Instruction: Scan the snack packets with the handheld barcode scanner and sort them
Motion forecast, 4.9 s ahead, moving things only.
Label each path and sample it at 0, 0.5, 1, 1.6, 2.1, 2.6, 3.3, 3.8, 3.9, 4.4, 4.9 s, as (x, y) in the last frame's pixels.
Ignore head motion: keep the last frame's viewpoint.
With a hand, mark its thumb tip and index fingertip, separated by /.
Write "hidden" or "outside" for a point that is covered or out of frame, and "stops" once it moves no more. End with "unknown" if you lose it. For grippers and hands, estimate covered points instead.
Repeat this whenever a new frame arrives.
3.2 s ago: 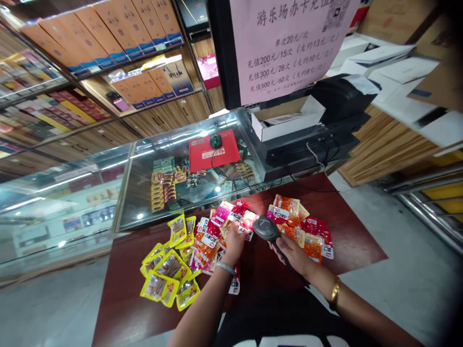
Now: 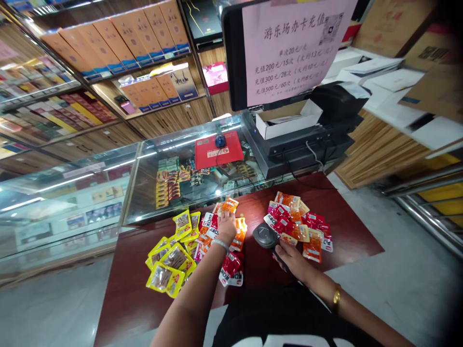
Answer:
handheld barcode scanner: (266, 237) (268, 242) (273, 238) (269, 240) (266, 234) (263, 226) (259, 230) (262, 231) (263, 231) (263, 230) (265, 234)
orange snack packet: (239, 228) (246, 223) (266, 215) (258, 202) stops
orange snack packet: hidden (246, 240) (246, 240) (251, 231) (253, 226) hidden hidden hidden hidden hidden hidden
orange snack packet: (229, 206) (229, 206) (229, 206) (229, 206) (229, 206) (230, 207) (247, 213) hidden hidden hidden hidden
orange snack packet: hidden hidden hidden hidden hidden hidden (221, 209) (226, 210) (230, 213) (241, 217) (263, 217)
left hand: (237, 227)/(235, 217) (246, 217)/(246, 221) (256, 217)/(256, 218) (248, 237)/(242, 231) (251, 233)/(248, 230) (229, 213)/(222, 207) (245, 215)/(245, 215) (224, 211)/(216, 207) (225, 213)/(219, 208) (236, 217)/(231, 213) (235, 228)/(232, 219)
right hand: (274, 246)/(273, 252) (278, 251)/(275, 257) (282, 248)/(281, 255) (278, 249)/(278, 257) (276, 242)/(275, 251) (271, 233)/(272, 244) (267, 235)/(269, 246) (270, 238)/(270, 247) (271, 238)/(271, 247) (271, 237)/(273, 249) (273, 242)/(276, 253)

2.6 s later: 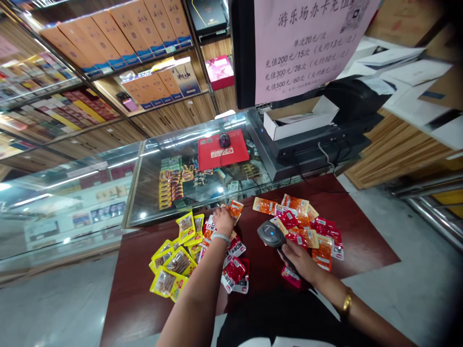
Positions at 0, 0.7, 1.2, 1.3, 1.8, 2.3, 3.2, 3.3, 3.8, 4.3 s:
handheld barcode scanner: (271, 234) (266, 238) (270, 239) (271, 239) (271, 238) (273, 243) (268, 254) (270, 254) (265, 253) (257, 258)
orange snack packet: (234, 210) (253, 218) hidden hidden hidden hidden hidden hidden hidden hidden
orange snack packet: hidden (226, 212) (230, 214) (235, 217) (247, 223) (271, 225) (271, 225) hidden hidden hidden
red snack packet: hidden hidden hidden hidden hidden (236, 233) (249, 229) (261, 224) (273, 231) (273, 231)
orange snack packet: hidden hidden hidden hidden hidden hidden (214, 246) (214, 246) (210, 248) (232, 249)
left hand: (234, 217)/(226, 210) (251, 219)/(251, 219) (228, 214)/(220, 209) (230, 216)/(223, 211) (241, 220)/(236, 216) (240, 232)/(237, 223) (249, 223)/(250, 221) (257, 226)/(258, 221) (226, 251)/(213, 237) (233, 258)/(224, 248)
right hand: (280, 244)/(281, 254) (276, 245)/(278, 256) (279, 248)/(279, 256) (280, 248)/(279, 257) (280, 247)/(282, 259) (282, 253)/(285, 263) (278, 265)/(279, 272) (279, 264)/(280, 271) (274, 262)/(275, 269) (267, 268)/(263, 268)

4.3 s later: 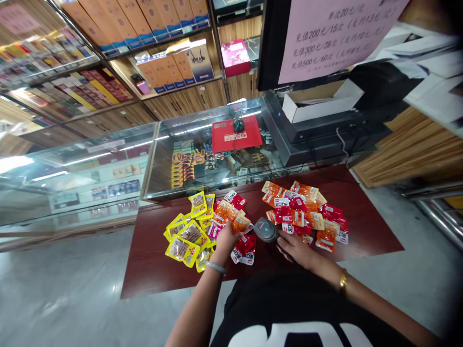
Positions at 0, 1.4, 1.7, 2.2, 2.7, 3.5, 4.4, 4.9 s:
handheld barcode scanner: (266, 230) (272, 213) (272, 215) (268, 225) (269, 228) (271, 225) (276, 220) (278, 223)
orange snack packet: (241, 224) (257, 216) (257, 216) (257, 216) (257, 216) hidden hidden hidden
red snack packet: (235, 200) (246, 195) (247, 201) (269, 205) (269, 205) (269, 205) hidden hidden
orange snack packet: hidden hidden hidden (240, 215) (240, 215) (253, 218) hidden hidden
orange snack packet: hidden hidden hidden (225, 200) (225, 200) (225, 200) (249, 198) (259, 207)
left hand: (241, 233)/(232, 224) (244, 199)/(238, 196) (247, 203)/(241, 201) (237, 221)/(231, 211) (235, 214)/(235, 214) (248, 213)/(251, 211) (246, 205)/(245, 205) (257, 216)/(256, 216)
right hand: (276, 237)/(270, 240) (280, 219)/(278, 228) (281, 221)/(280, 231) (277, 233)/(275, 238) (278, 236)/(276, 240) (281, 233)/(279, 240) (284, 227)/(282, 234) (287, 230)/(285, 238)

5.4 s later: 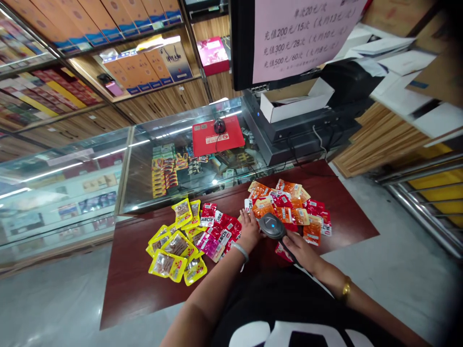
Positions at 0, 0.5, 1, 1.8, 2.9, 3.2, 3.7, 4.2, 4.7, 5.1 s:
handheld barcode scanner: (273, 227) (284, 229) (272, 233) (261, 241) (256, 234) (260, 232) (258, 231) (256, 230) (260, 224) (262, 227)
red snack packet: hidden hidden (241, 235) (237, 222) (252, 212) (252, 212) (252, 212) hidden hidden hidden
red snack packet: hidden hidden hidden hidden (237, 225) (237, 222) (235, 225) (251, 214) hidden hidden
red snack packet: (208, 214) (208, 214) (208, 214) (208, 214) (208, 214) (208, 214) (208, 214) (214, 214) (239, 218) (250, 218)
left hand: (265, 234)/(257, 212) (281, 223)/(275, 207) (248, 234)/(238, 217) (235, 218)/(239, 222) (235, 229)/(235, 215) (235, 228)/(230, 220) (237, 231)/(230, 224) (217, 215)/(208, 213) (235, 223)/(232, 220) (245, 227)/(241, 220)
right hand: (282, 236)/(279, 242) (293, 239)/(284, 236) (281, 241)/(280, 248) (271, 249)/(268, 252) (266, 241)/(262, 243) (269, 239)/(265, 243) (267, 238)/(268, 245) (265, 238)/(266, 245) (270, 232)/(267, 238) (271, 236)/(269, 242)

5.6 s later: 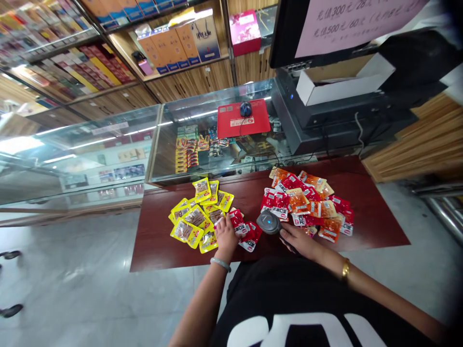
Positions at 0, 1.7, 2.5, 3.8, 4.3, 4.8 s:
handheld barcode scanner: (269, 223) (276, 215) (277, 219) (282, 219) (278, 219) (277, 219)
red snack packet: hidden (251, 231) (256, 213) hidden hidden hidden
red snack packet: hidden (257, 239) (257, 239) (264, 213) hidden hidden
orange snack packet: hidden (239, 215) (239, 215) (239, 215) (245, 219) (257, 211)
left hand: (241, 232)/(228, 215) (239, 234)/(238, 222) (250, 210)/(247, 210) (256, 218)/(251, 215) (240, 219)/(240, 211) (253, 215)/(247, 210)
right hand: (278, 231)/(274, 232) (285, 223)/(280, 227) (287, 227)/(282, 232) (292, 227)/(289, 234) (288, 228)/(286, 235) (288, 227)/(284, 232)

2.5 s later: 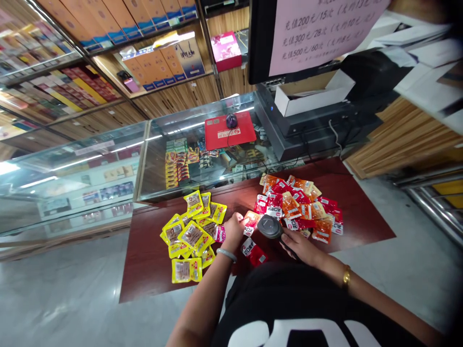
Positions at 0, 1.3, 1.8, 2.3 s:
red snack packet: (254, 253) (255, 224) hidden hidden
orange snack packet: (230, 229) (230, 229) (237, 231) (249, 222)
left hand: (244, 220)/(241, 220) (250, 228)/(245, 226) (235, 230)/(234, 222) (247, 225)/(241, 220)

